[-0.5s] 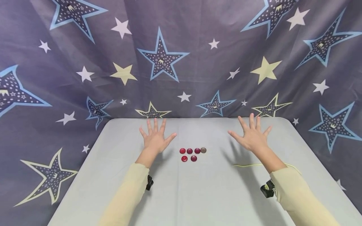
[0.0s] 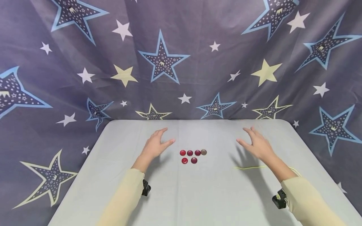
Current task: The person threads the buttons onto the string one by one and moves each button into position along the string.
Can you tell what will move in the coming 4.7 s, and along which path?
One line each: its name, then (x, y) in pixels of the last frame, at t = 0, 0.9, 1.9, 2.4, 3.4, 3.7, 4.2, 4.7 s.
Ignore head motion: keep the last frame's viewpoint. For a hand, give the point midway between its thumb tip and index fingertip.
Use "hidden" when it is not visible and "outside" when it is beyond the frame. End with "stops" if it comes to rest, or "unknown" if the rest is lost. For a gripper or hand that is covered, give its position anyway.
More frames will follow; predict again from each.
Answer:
yellow string: (266, 166) (266, 166) (261, 158) (263, 162) (261, 164) (263, 166) (264, 170) (258, 166)
left hand: (167, 133) (179, 160) (182, 161) (182, 161) (180, 159) stops
right hand: (237, 133) (232, 167) (230, 165) (231, 163) (228, 158) (226, 157) (223, 157) (219, 156)

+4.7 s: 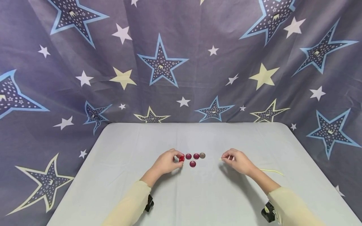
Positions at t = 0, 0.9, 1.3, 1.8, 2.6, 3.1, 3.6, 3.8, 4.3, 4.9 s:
bright red button: (182, 159) (184, 158) (185, 158) (186, 158) (188, 158) (190, 158) (194, 158) stops
yellow string: (261, 169) (256, 170) (254, 170) (250, 170) (247, 170) (243, 170) (241, 170) stops
left hand: (179, 160) (181, 160) (182, 160) (183, 159) (186, 158) (187, 158) (191, 158) stops
right hand: (218, 159) (211, 159) (209, 159) (206, 159) (201, 159) (198, 159) stops

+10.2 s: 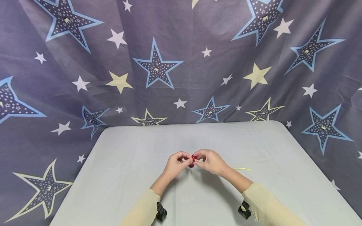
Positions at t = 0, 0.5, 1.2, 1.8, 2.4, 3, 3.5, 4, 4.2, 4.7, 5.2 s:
bright red button: (193, 159) (195, 161) (198, 162) (204, 162) (209, 162) (214, 161) (218, 160) (222, 160) (223, 160) (225, 159) (228, 159)
yellow string: (234, 169) (238, 168) (240, 168) (200, 163) (205, 162) (211, 161) (215, 161) (218, 160) stops
left hand: (188, 158) (189, 160) (189, 162) (187, 164) (185, 166) stops
right hand: (189, 159) (191, 161) (195, 163) (200, 162) (206, 162) (211, 161) (215, 160) (219, 159) (219, 159) (221, 159) (224, 158)

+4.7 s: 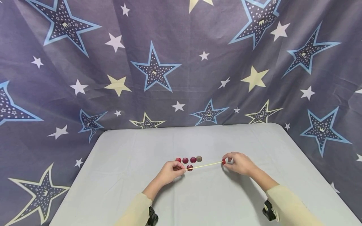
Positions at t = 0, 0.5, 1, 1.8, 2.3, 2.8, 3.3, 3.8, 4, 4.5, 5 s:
bright red button: (223, 162) (227, 162) (230, 161) (235, 161) (237, 161) (238, 161) (238, 161) (239, 162) (238, 163) (236, 164) hidden
right hand: (220, 162) (223, 161) (225, 161) (230, 161) (232, 161) (233, 162) (233, 162) (235, 162) (235, 162) (231, 158) (223, 156)

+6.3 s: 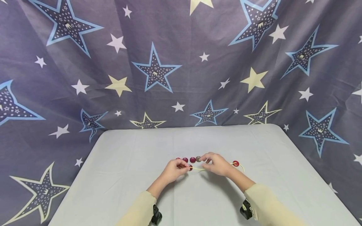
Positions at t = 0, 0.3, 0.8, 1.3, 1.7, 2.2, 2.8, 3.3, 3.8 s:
yellow string: (204, 169) (228, 165) (223, 165) (223, 165) (223, 165) (223, 165) (225, 165) stops
right hand: (197, 163) (193, 164) (190, 166) (189, 168) (189, 168) (191, 167) (193, 166) stops

